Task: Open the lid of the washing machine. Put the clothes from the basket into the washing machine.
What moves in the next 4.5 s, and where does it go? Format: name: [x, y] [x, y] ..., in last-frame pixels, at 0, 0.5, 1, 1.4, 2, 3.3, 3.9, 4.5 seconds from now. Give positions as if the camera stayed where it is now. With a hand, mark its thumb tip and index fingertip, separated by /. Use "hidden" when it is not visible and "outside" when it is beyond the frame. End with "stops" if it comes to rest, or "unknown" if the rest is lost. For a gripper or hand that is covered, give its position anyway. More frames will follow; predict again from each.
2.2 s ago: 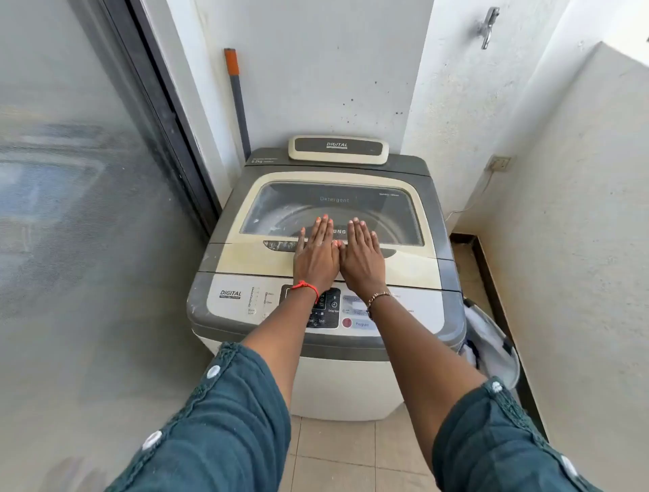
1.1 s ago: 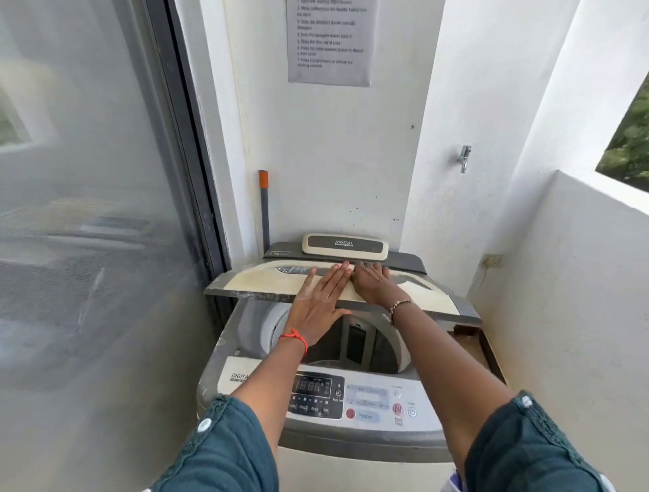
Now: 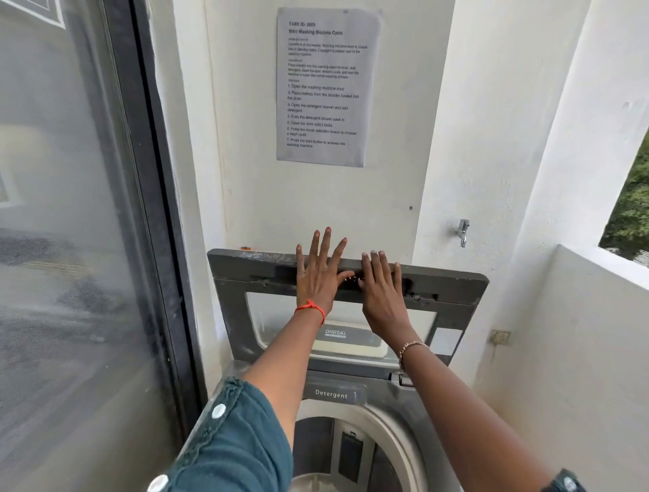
washing machine lid: [343, 312] [349, 311] [353, 306] [350, 299] [351, 311] stops
left hand: [351, 282]/[341, 242] [345, 263]/[340, 232] [347, 260]/[342, 229] [330, 278]/[325, 246] [316, 406]/[315, 370] outside outside outside
right hand: [368, 281]/[367, 256] [358, 260]/[369, 238] [359, 261]/[370, 235] [364, 280]/[376, 245] [381, 398]/[394, 364] outside outside outside

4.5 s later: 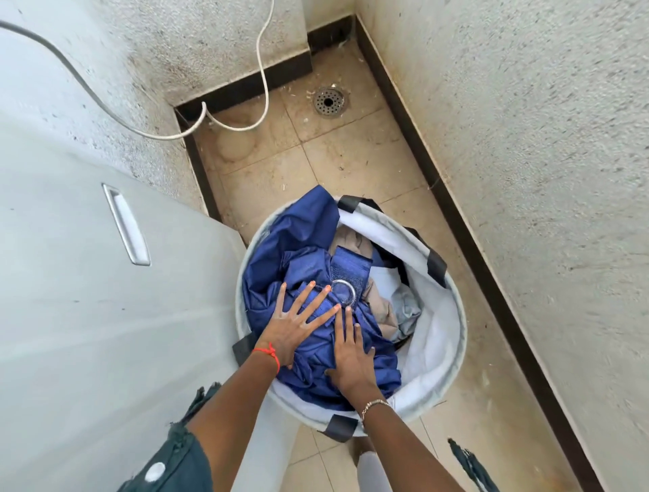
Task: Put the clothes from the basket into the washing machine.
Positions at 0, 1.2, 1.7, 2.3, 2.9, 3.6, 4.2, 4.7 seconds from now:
navy blue curtain: [312, 304] [498, 390] hidden hidden hidden outside outside outside
left hand: [292, 356]/[337, 300] [531, 465]/outside unknown

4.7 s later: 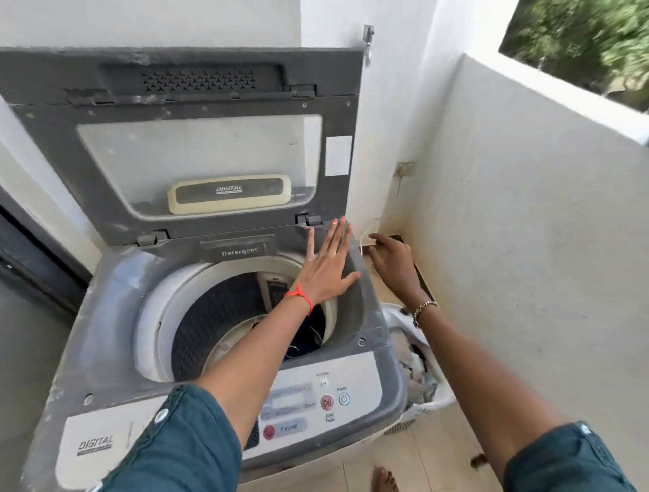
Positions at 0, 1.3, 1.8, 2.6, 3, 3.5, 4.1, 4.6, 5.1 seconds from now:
beige garment: [408, 365] [379, 367] [381, 369] [414, 297] [382, 224] [260, 312] [258, 339] stops
left hand: [361, 268]/[347, 221] [394, 383]/[392, 339] [382, 362]/[393, 343] [424, 295]/[434, 284] [399, 211]/[408, 193] [235, 290]/[243, 243] [385, 250]/[390, 202] [418, 315]/[420, 281] [400, 373]/[395, 335]
right hand: [372, 249]/[369, 238] [395, 373]/[402, 337] [397, 363]/[391, 344] [441, 304]/[442, 270] [426, 230]/[419, 178] [268, 278]/[244, 237] [396, 252]/[405, 218] [426, 337]/[432, 308] [403, 370]/[409, 337]

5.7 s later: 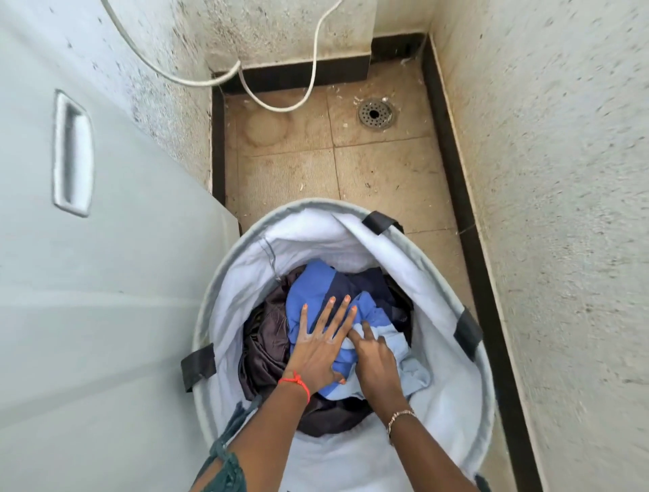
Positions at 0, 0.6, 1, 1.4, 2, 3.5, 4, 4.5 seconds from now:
dark brown curtain: [279, 360] [279, 360] [279, 360] [279, 360] [279, 360] [322, 342] [331, 356] hidden

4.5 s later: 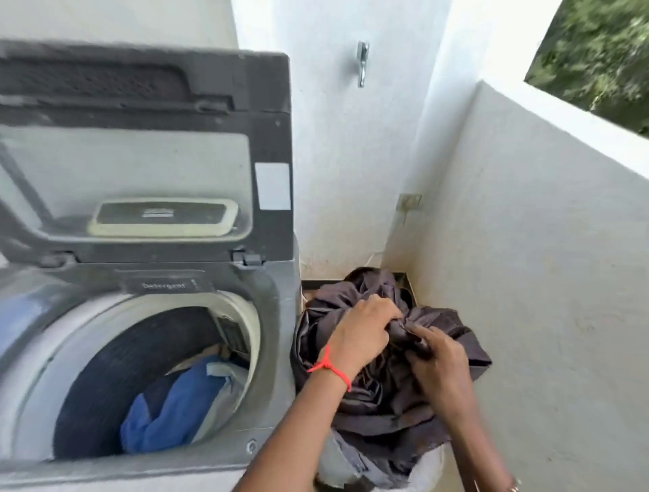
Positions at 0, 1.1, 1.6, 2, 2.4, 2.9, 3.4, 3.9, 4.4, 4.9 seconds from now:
dark brown curtain: [385, 375] [144, 410] stops
gray cloth: hidden hidden [361, 445] [361, 445] [361, 445] [351, 453] [349, 455] [391, 445] [401, 382] [188, 321]
left hand: [374, 322]/[402, 306] [106, 324]/[129, 291] [407, 326]/[416, 300] [401, 416]/[395, 369] [375, 462]/[375, 411] [341, 483]/[358, 432] [342, 478]/[353, 428] [386, 437]/[407, 402] [398, 386]/[432, 331] [113, 365]/[160, 217]
right hand: [412, 357]/[403, 329] [141, 351]/[154, 318] [413, 363]/[412, 362] [399, 432]/[408, 413] [365, 463]/[378, 423] [365, 468]/[363, 431] [368, 448]/[358, 431] [403, 474]/[387, 440] [437, 419]/[408, 366] [168, 400]/[85, 297]

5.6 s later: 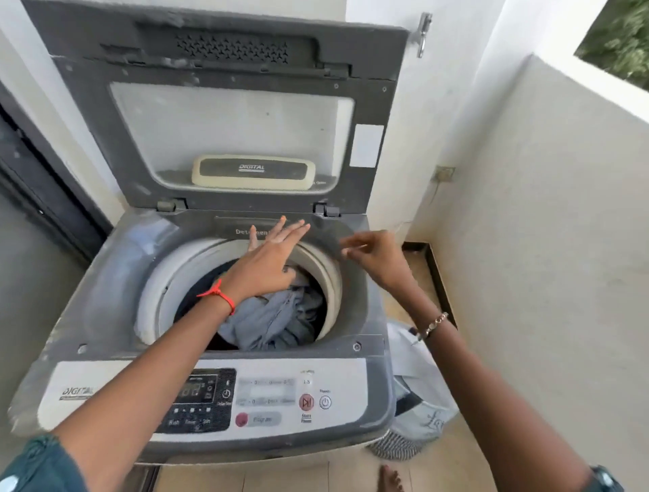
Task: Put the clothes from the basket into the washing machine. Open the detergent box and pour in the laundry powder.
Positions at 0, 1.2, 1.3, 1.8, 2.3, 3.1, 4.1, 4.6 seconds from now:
left hand: [290, 267]/[307, 220] [455, 295]/[466, 262] [449, 298]/[460, 265] [407, 267]/[410, 217] [263, 275]/[255, 233] [247, 220]/[256, 238] [246, 219]/[259, 230] [240, 226]/[258, 231]
right hand: [346, 253]/[342, 245] [476, 322]/[482, 340] [475, 326]/[479, 343] [423, 256]/[418, 254] [283, 262]/[291, 279] [281, 232]/[281, 241] [283, 222]/[286, 232] [282, 222]/[288, 234]

